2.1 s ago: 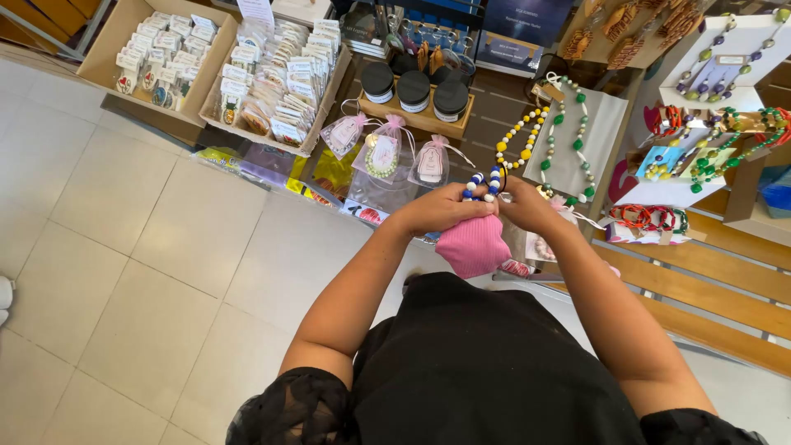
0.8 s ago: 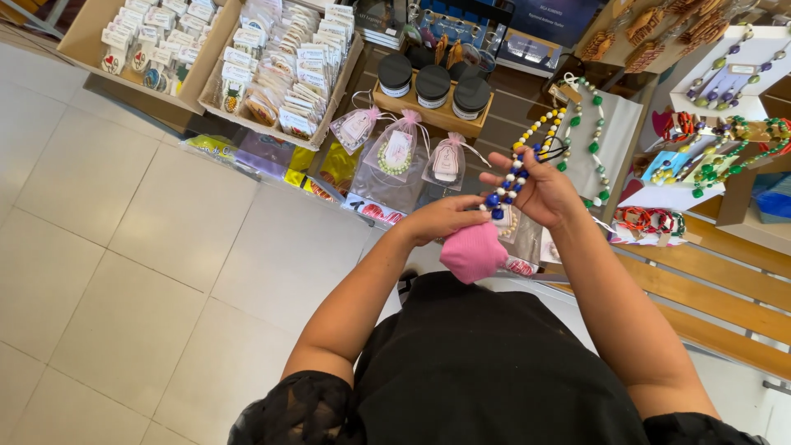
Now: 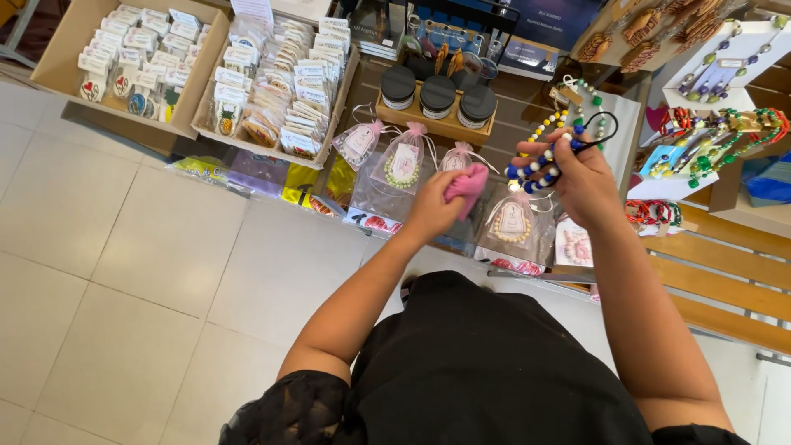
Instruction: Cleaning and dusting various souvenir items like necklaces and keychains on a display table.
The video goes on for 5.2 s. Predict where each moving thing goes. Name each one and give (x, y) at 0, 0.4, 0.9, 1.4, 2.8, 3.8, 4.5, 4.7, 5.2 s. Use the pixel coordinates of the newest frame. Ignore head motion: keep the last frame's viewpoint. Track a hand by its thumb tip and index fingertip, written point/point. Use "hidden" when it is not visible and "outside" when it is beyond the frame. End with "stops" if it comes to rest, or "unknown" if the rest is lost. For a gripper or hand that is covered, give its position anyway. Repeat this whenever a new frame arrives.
pink cleaning cloth: (468, 188) (484, 212) (504, 168) (514, 189) stops
blue and white bead necklace: (543, 167) (528, 188) (560, 148) (562, 131) (523, 119) (523, 120) (531, 101) stops
left hand: (458, 196)/(466, 171) (481, 217)/(501, 199) (494, 177)/(501, 154) (503, 190)/(504, 170) (522, 136)/(514, 135) (517, 139)/(511, 138) (533, 130)/(535, 123) (532, 125)/(533, 119) (523, 133)/(519, 132)
right hand: (563, 140)/(551, 138) (547, 156)/(533, 155) (588, 115)/(572, 116) (579, 100)/(564, 104) (521, 108)/(519, 99) (524, 115)/(532, 114) (545, 105)/(550, 107) (550, 102)/(554, 104) (542, 109)/(540, 103)

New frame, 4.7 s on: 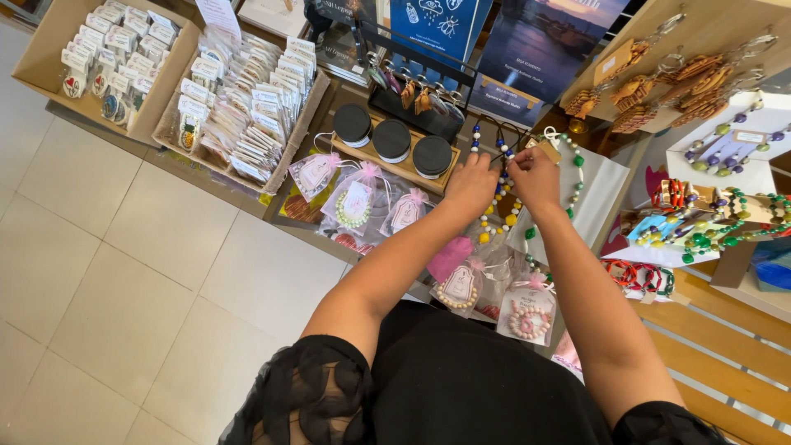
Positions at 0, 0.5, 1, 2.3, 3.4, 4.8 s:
blue and white bead necklace: (493, 151) (493, 146) (495, 145) (496, 140) (488, 154) (479, 179)
left hand: (489, 181)/(493, 174) (483, 185)/(480, 182) (488, 179)/(483, 175) (499, 174)/(493, 170) (492, 191)/(470, 158) (446, 247)/(452, 235)
right hand: (509, 160)/(516, 161) (504, 163)/(505, 154) (503, 169)/(503, 158) (505, 171)/(502, 154) (496, 170)/(502, 155) (484, 196)/(487, 191)

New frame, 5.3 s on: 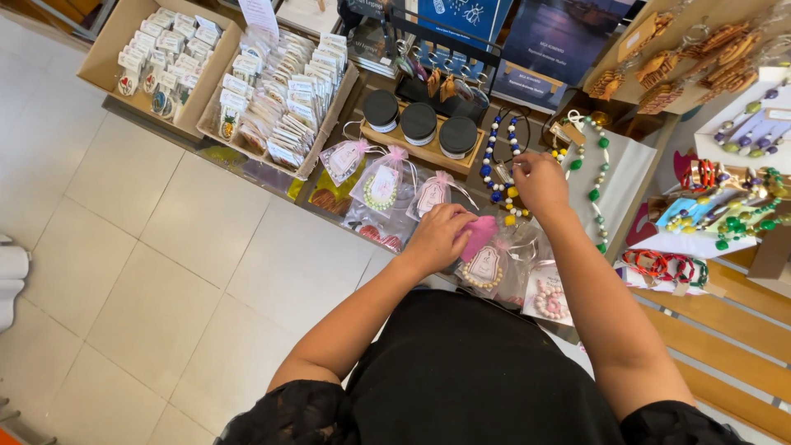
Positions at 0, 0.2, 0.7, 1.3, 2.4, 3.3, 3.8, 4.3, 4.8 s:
pink cleaning cloth: (477, 235) (476, 228) (467, 233) (466, 232) (456, 234) (492, 223) (530, 244) (520, 268) (475, 245)
sheer pouch with cream bead bracelet: (483, 266) (483, 266) (483, 266) (483, 266) (471, 272) (583, 271) (565, 287) (552, 294) (517, 281)
left hand: (467, 234)/(474, 219) (462, 245)/(470, 224) (450, 253)/(461, 232) (450, 256)/(457, 230) (447, 257)/(449, 228) (480, 251)/(493, 223) (521, 272)/(533, 244) (511, 297)/(526, 269) (467, 273)/(473, 246)
right hand: (516, 168)/(517, 161) (517, 181)/(518, 175) (506, 244)/(506, 233) (489, 273)/(495, 256) (493, 269)/(502, 262) (619, 279)/(627, 280) (604, 297)/(611, 294) (590, 299)/(595, 294) (552, 281)/(556, 275)

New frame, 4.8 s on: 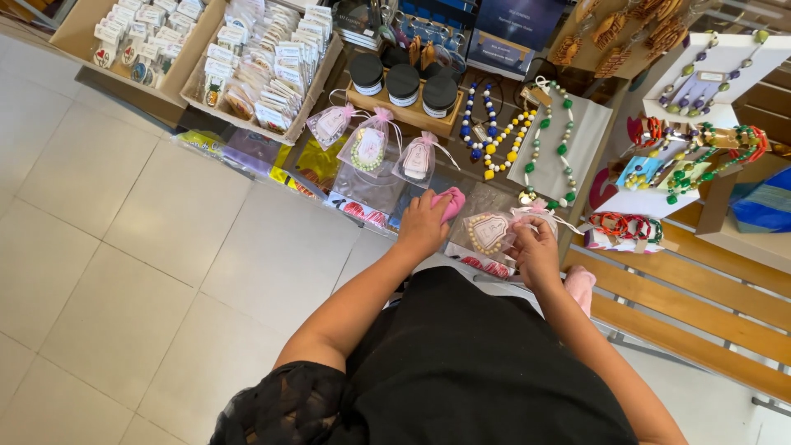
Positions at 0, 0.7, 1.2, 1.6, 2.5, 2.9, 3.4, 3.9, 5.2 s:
pink cleaning cloth: (450, 203) (434, 203) (423, 206) (422, 199) (467, 194) (520, 190) (525, 187) (556, 170) (564, 146)
sheer pouch with cream bead bracelet: (489, 231) (471, 218) (462, 217) (457, 217) (479, 224) stops
left hand: (443, 225)/(448, 198) (425, 225)/(433, 196) (415, 223)/(424, 195) (415, 215)/(421, 187) (459, 209)/(465, 182) (514, 205)/(518, 177) (523, 201)/(519, 175) (553, 184)/(556, 156) (551, 161)/(559, 143)
right hand: (520, 225)/(523, 220) (486, 205)/(493, 193) (465, 214)/(477, 195) (462, 216)/(465, 204) (529, 196)/(532, 188) (590, 208)/(591, 203) (579, 197)/(579, 191) (572, 183)/(598, 168) (582, 171)/(597, 170)

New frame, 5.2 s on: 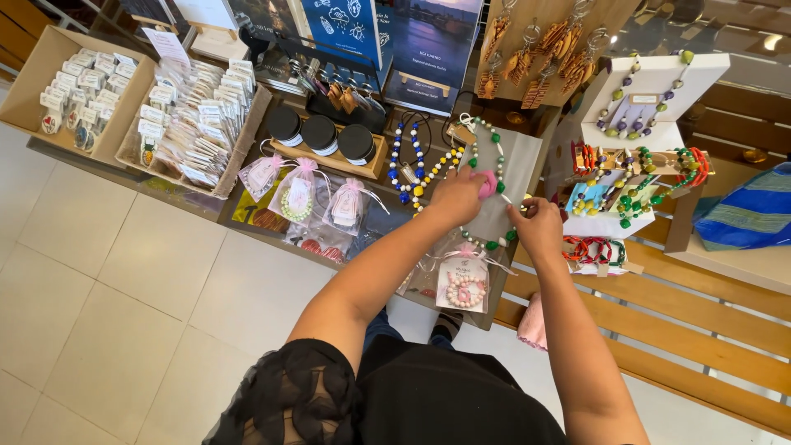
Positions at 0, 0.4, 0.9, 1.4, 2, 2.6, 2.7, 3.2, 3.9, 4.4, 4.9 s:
pink cleaning cloth: (486, 184) (487, 175) (509, 154) (530, 133) (488, 210) (498, 128) (499, 134) (503, 185) (449, 221) (410, 255) (412, 290)
left hand: (474, 201)/(482, 180) (478, 188)/(485, 167) (503, 141)/(502, 130) (518, 146)/(531, 129) (480, 216)/(487, 217) (490, 137)/(495, 124) (493, 138)/(498, 128) (498, 186)/(505, 175) (440, 236)/(452, 220) (397, 262)/(410, 244) (399, 302)/(414, 286)
right hand: (509, 208)/(527, 205) (505, 204)/(517, 200) (503, 202)/(520, 179) (505, 200)/(520, 179) (503, 204)/(515, 181) (509, 198)/(519, 178) (509, 198)/(519, 178) (512, 198)/(522, 180) (505, 209)/(522, 189) (465, 281)/(485, 272) (496, 290)/(503, 292)

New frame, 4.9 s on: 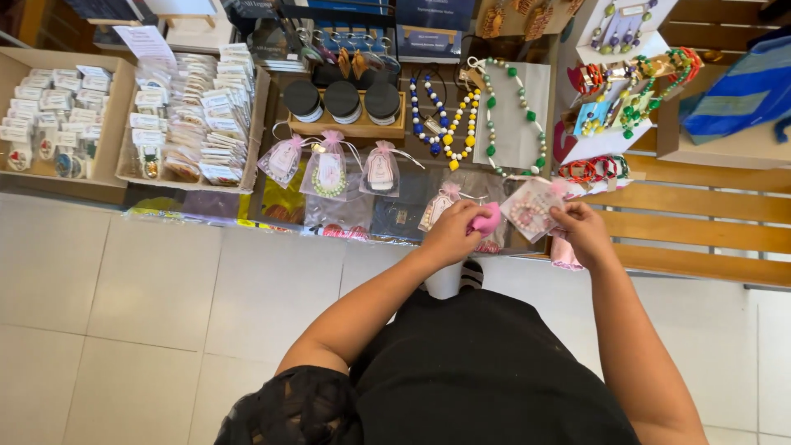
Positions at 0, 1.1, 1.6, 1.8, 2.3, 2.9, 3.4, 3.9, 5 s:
pink cleaning cloth: (487, 219) (497, 238) (416, 241) (414, 231) (409, 221) (431, 196) (438, 186) (472, 198) (435, 199)
sheer pouch with cream bead bracelet: (439, 210) (439, 210) (439, 210) (439, 210) (444, 216) (470, 214) (498, 219) (497, 221) (470, 204)
sheer pouch with pink bead bracelet on white card: (531, 209) (536, 230) (523, 236) (508, 230) stops
left hand: (477, 233)/(487, 215) (493, 250)/(493, 228) (414, 252)/(405, 234) (412, 244)/(407, 225) (409, 238)/(405, 220) (430, 219)/(428, 196) (439, 208)/(434, 187) (467, 218)/(470, 198) (435, 218)/(430, 201)
right hand: (555, 210)/(561, 210) (549, 211)/(549, 209) (540, 212)/(545, 196) (525, 214)/(525, 211) (451, 215)/(465, 204) (480, 208)/(484, 209) (521, 210)/(522, 209) (518, 208)/(517, 208) (489, 188)/(489, 183)

